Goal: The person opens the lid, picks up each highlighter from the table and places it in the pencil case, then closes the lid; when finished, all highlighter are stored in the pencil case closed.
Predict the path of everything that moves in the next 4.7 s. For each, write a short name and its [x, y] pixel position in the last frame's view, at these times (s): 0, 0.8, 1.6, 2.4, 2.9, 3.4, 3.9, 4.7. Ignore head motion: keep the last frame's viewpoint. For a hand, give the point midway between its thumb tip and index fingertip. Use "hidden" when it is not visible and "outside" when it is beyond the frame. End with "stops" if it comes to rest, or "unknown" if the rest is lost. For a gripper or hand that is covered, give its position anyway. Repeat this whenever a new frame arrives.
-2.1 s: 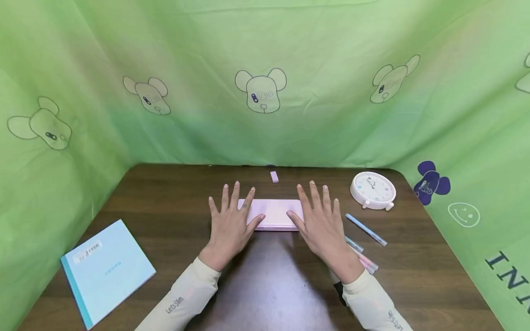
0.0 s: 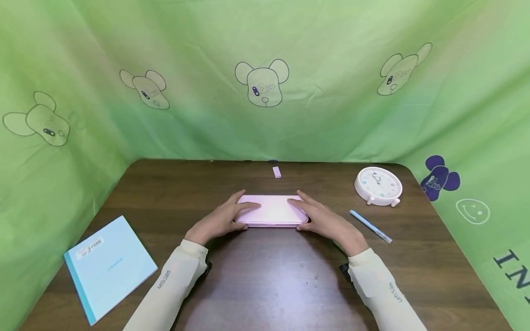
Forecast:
blue highlighter: [370, 226] [370, 226] [370, 226] [370, 226] [370, 226] [370, 226] [370, 225] [354, 214]
left hand: [256, 218] [256, 217] [255, 214] [245, 204] stops
right hand: [297, 215] [299, 213] [297, 208] [306, 188] [312, 175] [384, 210] [393, 235] [379, 224]

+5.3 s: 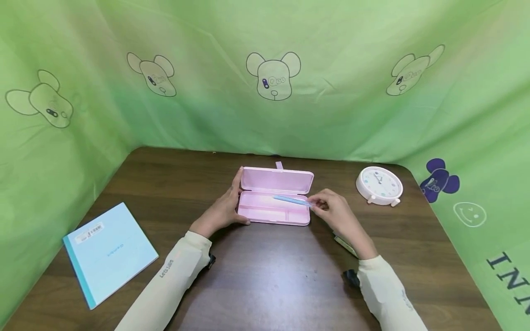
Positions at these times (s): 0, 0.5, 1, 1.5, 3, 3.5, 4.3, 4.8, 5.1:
blue highlighter: [293, 200] [265, 198] [262, 204] stops
mint green highlighter: [338, 234] [338, 234] [338, 234] hidden [349, 228] [337, 210] [279, 195] [264, 200] [264, 196]
right hand: [315, 206] [287, 201] [282, 200] [322, 207] [369, 239] [359, 221] [300, 200] [283, 198] [292, 200]

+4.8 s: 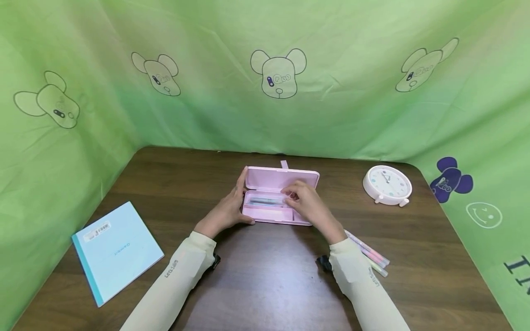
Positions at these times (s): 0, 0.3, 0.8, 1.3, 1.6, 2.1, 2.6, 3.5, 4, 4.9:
pink highlighter: [369, 248] [369, 248] [369, 248] [369, 248] [369, 248] [368, 246] [352, 227] [279, 198] stops
right hand: [288, 198] [297, 200] [351, 224] [389, 255] [390, 259] [387, 259] [371, 237] [302, 203] [298, 198] [386, 248]

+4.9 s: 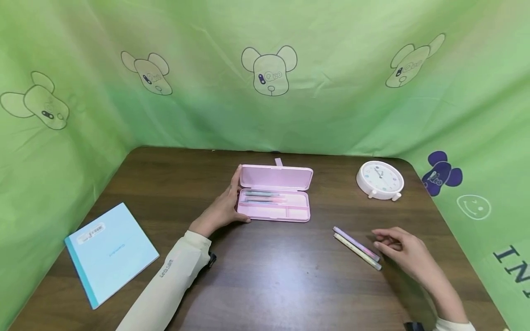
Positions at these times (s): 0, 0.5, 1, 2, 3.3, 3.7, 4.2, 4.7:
purple highlighter: [356, 244] [356, 244] [355, 243] [314, 208] [267, 198] stops
right hand: [379, 242] [385, 255] [381, 257] [336, 214] [292, 198] [328, 214] [378, 251] [380, 260]

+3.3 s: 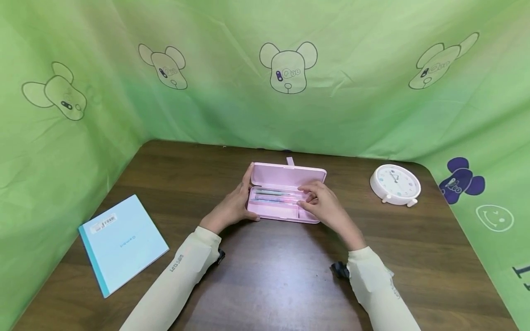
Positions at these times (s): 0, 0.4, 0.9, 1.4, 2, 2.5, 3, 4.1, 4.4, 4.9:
pale yellow highlighter: [369, 256] [369, 256] [369, 256] [369, 256] [369, 256] [363, 236] [319, 202] [276, 192] [276, 192] hidden
right hand: [304, 199] [341, 217] [391, 257] [393, 267] [391, 271] [385, 248] [340, 208] [321, 192] [327, 187] [323, 192]

